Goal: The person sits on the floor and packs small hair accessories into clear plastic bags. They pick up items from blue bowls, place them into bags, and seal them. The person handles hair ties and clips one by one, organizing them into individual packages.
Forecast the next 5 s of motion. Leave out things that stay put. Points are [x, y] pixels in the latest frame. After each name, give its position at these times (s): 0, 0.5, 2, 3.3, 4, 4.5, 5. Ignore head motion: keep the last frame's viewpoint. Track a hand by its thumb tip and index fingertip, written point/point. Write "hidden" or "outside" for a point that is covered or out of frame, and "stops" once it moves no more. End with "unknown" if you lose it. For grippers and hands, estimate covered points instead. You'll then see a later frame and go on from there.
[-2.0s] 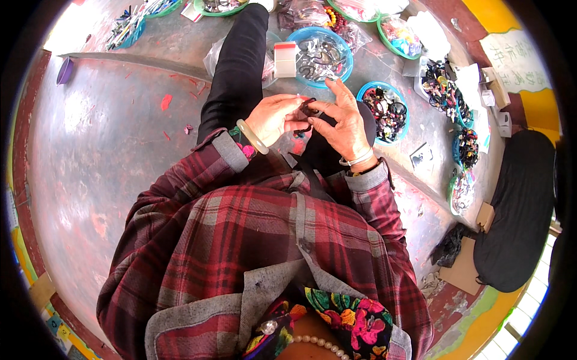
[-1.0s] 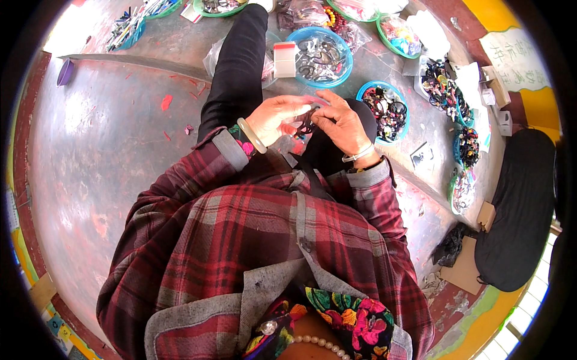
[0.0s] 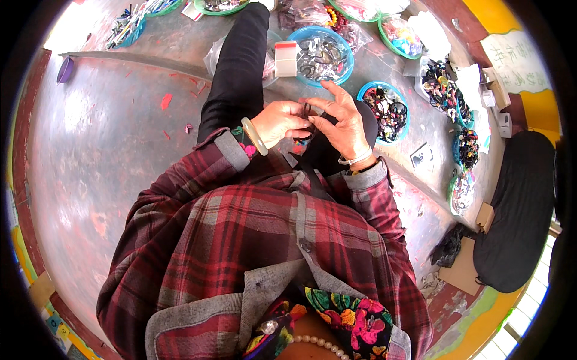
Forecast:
black hair tie: [307, 119] [306, 128] [304, 115] [347, 103] [327, 104] [320, 102] hidden
small clear plastic bag: [299, 124] [301, 121] [305, 104] [349, 91] [332, 92] [328, 95] [326, 104]
left hand: [308, 120]/[316, 116] [307, 118]/[316, 111] [302, 93]/[308, 89] [337, 75]/[347, 80] [320, 78]/[331, 79] [321, 82]/[330, 83] [327, 95]/[330, 94]
right hand: [316, 120]/[312, 101] [316, 121]/[313, 108] [312, 97]/[311, 94] [363, 89]/[359, 87] [349, 90]/[344, 91] [357, 88]/[359, 84] [338, 99]/[339, 91]

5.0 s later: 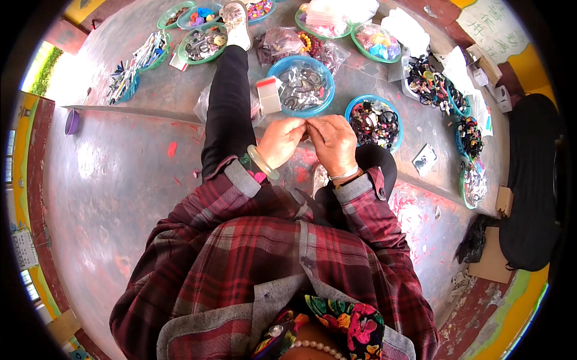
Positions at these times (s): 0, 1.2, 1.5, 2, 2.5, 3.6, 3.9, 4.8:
small clear plastic bag: [305, 135] hidden hidden [304, 141] [306, 134] [295, 144] [294, 143] [303, 148]
thin red peel-off strip: hidden hidden hidden hidden [317, 129] [396, 205] hidden hidden
left hand: [305, 126]/[308, 124] [298, 135]/[305, 129] [299, 136]/[306, 130] [303, 133]/[304, 133] [297, 125]/[305, 126] [288, 125]/[299, 129] [286, 125]/[297, 129] [286, 125]/[301, 130]
right hand: [314, 128]/[313, 120] [311, 132]/[311, 129] [312, 132]/[313, 130] [310, 132]/[311, 129] [324, 123]/[322, 123] [402, 202]/[397, 200] [410, 194]/[402, 189] [338, 147]/[335, 130]

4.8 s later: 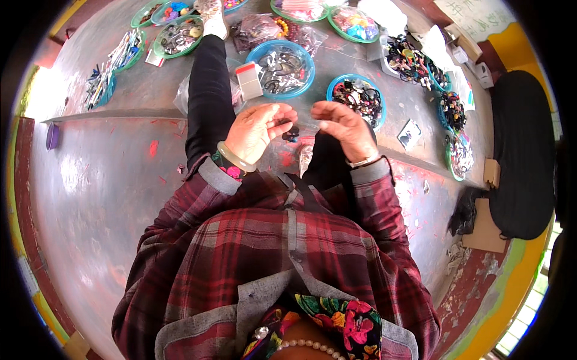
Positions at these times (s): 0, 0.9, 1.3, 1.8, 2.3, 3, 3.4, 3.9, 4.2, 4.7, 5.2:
black hair tie: [291, 134] [301, 136] [300, 142] [302, 143] [301, 142] [300, 139] [300, 142] [295, 138] [294, 139] [290, 128] [270, 59]
small clear plastic bag: [290, 127] [300, 130] [299, 134] [301, 137] [300, 137] [300, 135] [300, 136] [295, 132] [294, 134] [290, 123] [270, 59]
left hand: [272, 105]/[287, 109] [292, 120]/[300, 116] [290, 117]/[298, 116] [285, 117]/[298, 117] [289, 119]/[296, 119] [295, 121]/[301, 121] [291, 117]/[298, 119] [288, 118]/[294, 119] [289, 122]/[292, 122] [277, 113]/[282, 113] [262, 51]/[265, 51]
right hand: [326, 123]/[321, 106] [310, 122]/[309, 120] [311, 122]/[308, 116] [314, 124]/[309, 121] [314, 126]/[306, 122] [307, 123]/[305, 117] [312, 122]/[313, 123] [305, 124]/[305, 121] [300, 126]/[298, 125] [305, 114]/[302, 109] [309, 114]/[302, 112]

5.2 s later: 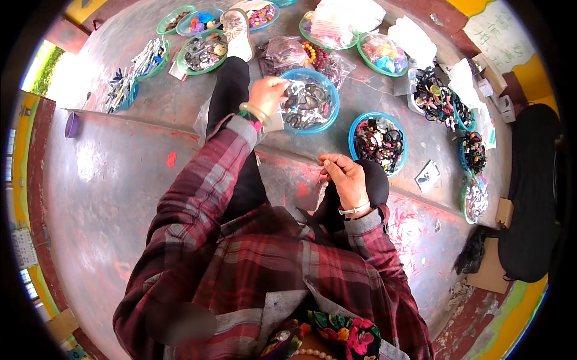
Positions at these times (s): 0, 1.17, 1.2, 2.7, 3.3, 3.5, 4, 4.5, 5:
stack of plastic bags with red edge: [273, 117] [271, 111] [272, 111] [308, 169] [311, 156] [311, 179] [301, 193] [295, 202] [284, 181]
left hand: [286, 83]/[289, 83] [271, 120]/[276, 125] [271, 120]/[276, 125] [304, 163]/[316, 157] [281, 142]/[305, 138] [283, 155]/[311, 164] [306, 194]/[317, 186] [302, 196]/[312, 186] [283, 172]/[297, 163]
right hand: [327, 162]/[321, 158] [316, 169]/[311, 168] [316, 169]/[311, 168] [320, 160]/[314, 157] [327, 159]/[329, 153] [329, 163]/[329, 154] [311, 179]/[315, 161] [305, 193]/[305, 170] [355, 333]/[295, 324]

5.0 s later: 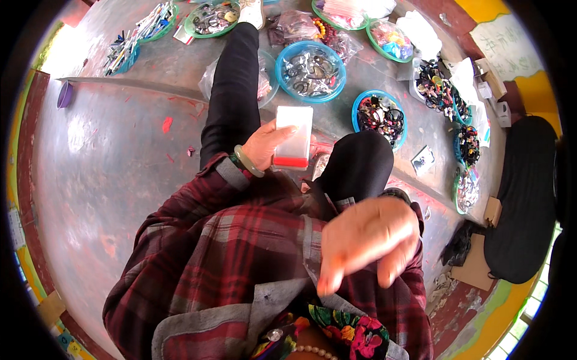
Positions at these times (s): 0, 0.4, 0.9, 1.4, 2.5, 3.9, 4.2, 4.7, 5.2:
stack of plastic bags with red edge: [293, 138] [298, 142] [303, 148] [303, 150] [302, 158] [302, 161] [301, 159] [295, 141] [299, 142]
left hand: [293, 128]/[306, 122] [297, 132]/[311, 128] [302, 140]/[313, 136] [304, 142]/[313, 139] [303, 150]/[311, 145] [304, 150]/[312, 148] [301, 148]/[311, 146] [296, 137]/[305, 124] [303, 141]/[310, 127]
right hand: [392, 278]/[331, 266] [397, 320]/[355, 327] [335, 114]/[330, 112] [316, 125]/[313, 125] [310, 132]/[308, 126] [305, 138]/[312, 136] [310, 141]/[311, 137] [311, 148]/[310, 140] [312, 143]/[317, 139]

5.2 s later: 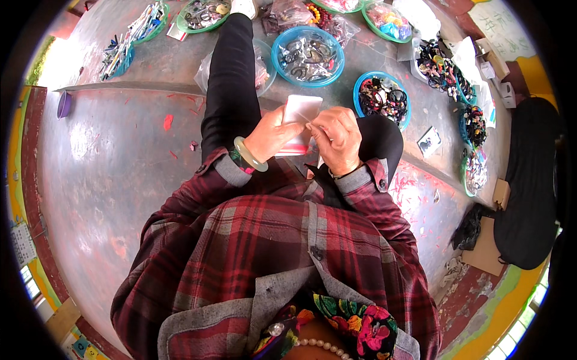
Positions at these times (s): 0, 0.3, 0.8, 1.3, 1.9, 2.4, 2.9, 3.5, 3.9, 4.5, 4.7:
stack of plastic bags with red edge: [298, 125] [297, 135] [295, 137] [297, 138] [298, 141] [278, 79] [273, 63] stops
small clear plastic bag: [298, 131] [300, 132] [299, 132] [303, 128] [315, 117] [329, 101] [322, 104] [326, 95] [328, 98] [311, 89] [311, 106]
left hand: [304, 125]/[310, 110] [306, 132]/[315, 120] [304, 134]/[312, 124] [306, 143]/[313, 129] [306, 144]/[315, 125] [277, 81]/[279, 75] [269, 65]/[263, 53] [313, 117]/[321, 106] [315, 109]/[324, 108] [292, 94]/[295, 98] [304, 99]/[308, 108]
right hand: [313, 127]/[318, 122] [314, 120]/[314, 116] [316, 117]/[315, 114] [320, 114]/[319, 113] [341, 104]/[338, 104] [358, 97]/[353, 99] [343, 99]/[339, 102] [353, 95]/[351, 98] [355, 97]/[353, 100] [331, 113]/[344, 91] [324, 119]/[323, 103]

